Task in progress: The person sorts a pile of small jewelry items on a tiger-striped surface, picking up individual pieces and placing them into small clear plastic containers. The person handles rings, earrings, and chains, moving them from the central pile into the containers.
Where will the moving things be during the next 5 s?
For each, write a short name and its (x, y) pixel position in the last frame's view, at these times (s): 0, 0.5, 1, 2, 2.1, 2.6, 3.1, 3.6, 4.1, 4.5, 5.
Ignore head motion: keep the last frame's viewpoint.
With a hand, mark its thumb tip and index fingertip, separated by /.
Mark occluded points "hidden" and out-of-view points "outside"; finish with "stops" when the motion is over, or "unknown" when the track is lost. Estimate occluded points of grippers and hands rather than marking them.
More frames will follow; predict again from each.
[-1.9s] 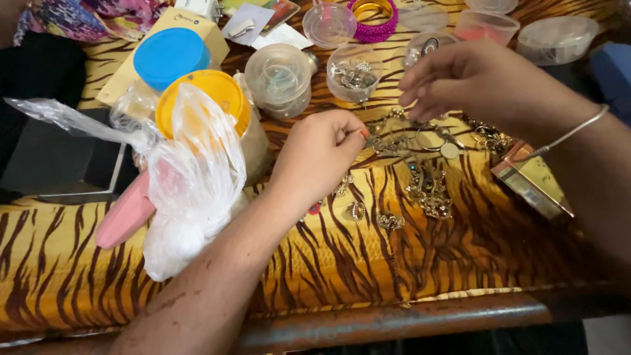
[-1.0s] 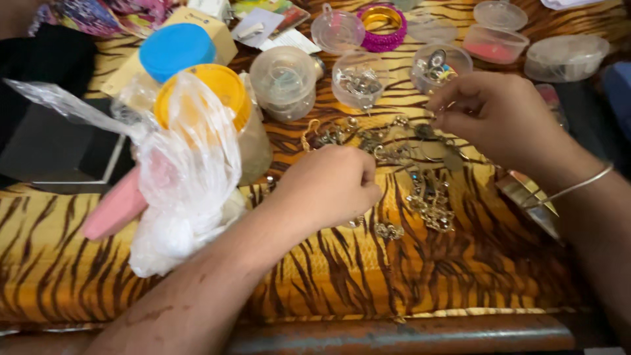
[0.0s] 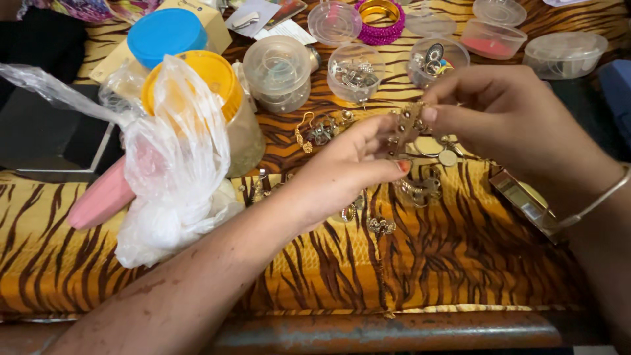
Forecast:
gold chain necklace: (410, 143) (380, 101) (387, 101) (467, 71) (471, 100) (460, 236) (461, 215) stops
small gold ring ornament: hidden hidden hidden hidden hidden hidden hidden hidden (418, 149) (416, 142) (425, 134)
left hand: (406, 165)/(406, 117) (374, 126)/(378, 99) (377, 110)/(383, 58) (383, 154)/(385, 139) (377, 165)/(380, 155) (374, 192)/(372, 182) (368, 190)/(367, 185) (370, 195)/(369, 180) (375, 178)/(373, 173) (378, 174)/(375, 165) (377, 170)/(375, 164)
right hand: (431, 120)/(422, 118) (429, 97)/(438, 92) (396, 152)/(401, 116) (475, 79)/(471, 82) (479, 106)/(471, 102) (466, 217)/(472, 215) (457, 155)/(453, 146) (426, 186)/(444, 172) (421, 151)/(417, 150) (430, 130)/(407, 137) (434, 145)/(405, 130)

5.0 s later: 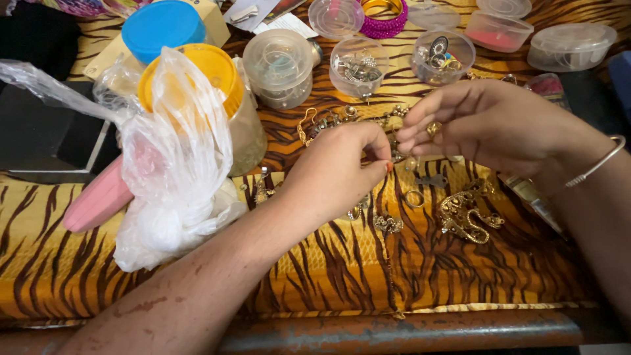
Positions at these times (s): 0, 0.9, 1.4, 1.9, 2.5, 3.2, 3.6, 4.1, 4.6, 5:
small gold ring ornament: (433, 128) (420, 146) (433, 135) (418, 137) (414, 143) (416, 152) (414, 147) (410, 141) (407, 143) (402, 136)
left hand: (384, 166)/(382, 159) (398, 174)/(398, 172) (402, 190)/(406, 184) (399, 148)/(404, 138) (406, 150)/(402, 139) (402, 154)/(398, 145) (406, 148)/(401, 139) (396, 151)/(397, 136) (398, 150)/(403, 143) (393, 143)/(399, 136)
right hand: (442, 140)/(412, 125) (431, 147)/(413, 141) (438, 117)/(432, 126) (438, 118)/(420, 125) (425, 129)/(414, 134) (426, 139)/(416, 145) (427, 131)/(418, 140) (428, 125)/(413, 130) (421, 145)/(407, 143) (413, 138)/(414, 126)

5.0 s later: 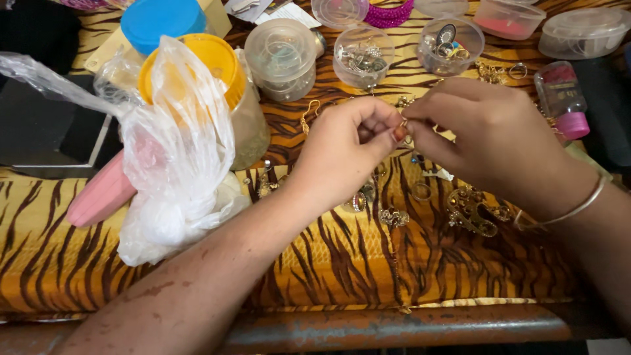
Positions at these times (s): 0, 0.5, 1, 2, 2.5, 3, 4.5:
small gold ring ornament: (404, 128) (401, 131) (394, 133) (411, 114) (404, 118) (410, 118) (398, 122)
left hand: (395, 135)/(401, 128) (395, 132)/(389, 130) (384, 131)/(381, 128) (395, 125)/(389, 99) (394, 124)/(384, 106) (404, 129)/(400, 125) (392, 123)/(391, 119)
right hand: (416, 130)/(416, 118) (406, 138)/(412, 128) (392, 147)/(410, 130) (424, 108)/(421, 99) (415, 111)/(420, 102) (417, 117)/(417, 110) (406, 117)/(405, 120)

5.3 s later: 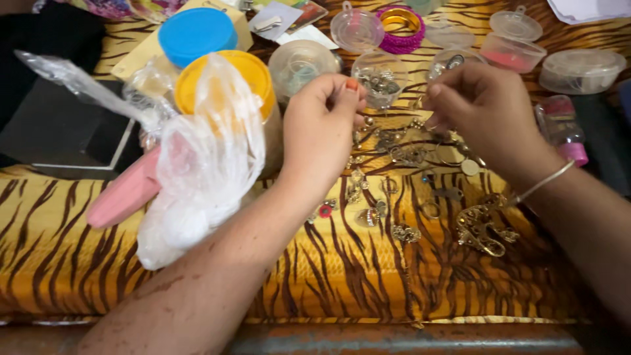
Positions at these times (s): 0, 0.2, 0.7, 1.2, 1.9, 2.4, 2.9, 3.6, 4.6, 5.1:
clear hinged container with red lining: (512, 54) (512, 54) (512, 54) (512, 54) (484, 43) (378, 93) (367, 86) (402, 123) (381, 97) (369, 85)
silver ring with blue stone: (426, 177) (426, 177) (426, 177) (426, 177) (426, 177) (426, 177) (434, 148) (448, 97) (400, 92) (378, 89)
small gold ring ornament: (422, 102) (405, 78) hidden hidden hidden hidden hidden hidden hidden hidden
left hand: (355, 85)/(364, 93) (349, 83)/(358, 87) (344, 82)/(354, 87) (350, 94)/(362, 102) (362, 104)/(369, 109) (350, 85)/(364, 93) (334, 81)/(350, 84) (369, 111)/(389, 123) (343, 90)/(366, 99) (330, 84)/(357, 87)
right hand: (433, 90)/(432, 97) (412, 63)/(413, 72) (461, 77)/(460, 73) (580, 45)/(591, 38) (507, 62)/(512, 50) (416, 132)/(409, 109) (417, 188)/(425, 168) (466, 92)/(455, 90) (478, 101)/(479, 89) (475, 131)/(473, 120)

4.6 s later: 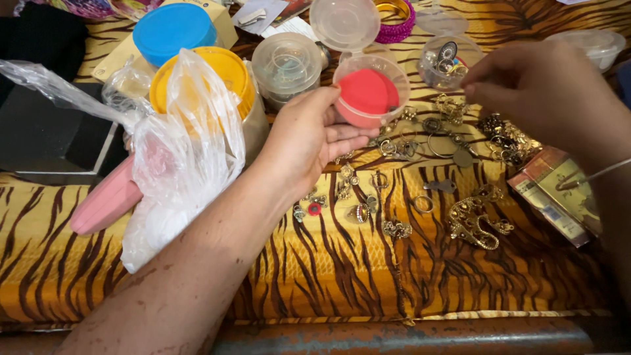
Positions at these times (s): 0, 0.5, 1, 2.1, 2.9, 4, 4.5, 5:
clear hinged container with red lining: (370, 92) (357, 80) (365, 91) (365, 84) (372, 95) (364, 80) (362, 77) (374, 94)
bracelet with oval centerpiece: (432, 125) (432, 125) (442, 110) (350, 82) (358, 91) (349, 78) (348, 75) (359, 91)
plain gold ring: (423, 203) (423, 203) (423, 203) (423, 203) (423, 203) (423, 203) (424, 203) (445, 178)
silver ring with blue stone: (390, 86) (368, 85) (370, 93) (371, 85) (379, 95) (369, 81) (370, 78) (381, 95)
round coin: (462, 157) (462, 157) (462, 157) (461, 158) (462, 88) hidden hidden hidden
left hand: (331, 86)/(357, 95) (318, 80)/(346, 83) (336, 88)/(357, 98) (331, 86)/(355, 91) (340, 91)/(360, 103) (327, 82)/(352, 87) (326, 76)/(352, 79) (338, 90)/(360, 101)
right hand: (471, 94)/(472, 82) (469, 125)/(467, 114) (460, 115)/(467, 105) (467, 155)/(476, 148) (475, 92)/(484, 90) (462, 93)/(461, 85) (424, 206)/(421, 197) (441, 181)/(426, 176)

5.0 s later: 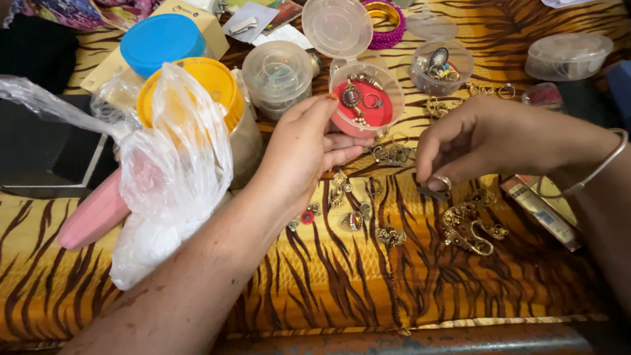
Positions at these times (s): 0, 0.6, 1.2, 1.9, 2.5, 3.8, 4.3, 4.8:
clear hinged container with red lining: (366, 100) (369, 104) (372, 104) (349, 85) (359, 94) (391, 130) (379, 109) (380, 95)
bracelet with oval centerpiece: (351, 97) (355, 100) (356, 100) (334, 83) (343, 92) (377, 125) (364, 106) (365, 94)
plain gold ring: (440, 183) (440, 177) (379, 101) (354, 81) (364, 91) (395, 130) (385, 108) (383, 92)
silver ring with blue stone: (373, 101) (375, 105) (380, 105) (359, 85) (368, 96) (398, 136) (388, 113) (388, 96)
left hand: (329, 97)/(352, 106) (335, 100)/(358, 111) (337, 102)/(362, 115) (313, 87)/(340, 89) (321, 92)/(347, 98) (359, 121)/(382, 136) (343, 105)/(365, 120) (344, 102)/(362, 102)
right hand: (436, 186)/(420, 181) (446, 176)/(437, 163) (445, 84)/(443, 72) (412, 151)/(409, 138) (440, 107)/(432, 120) (441, 105)/(427, 108) (447, 103)/(444, 100) (425, 122)/(422, 118)

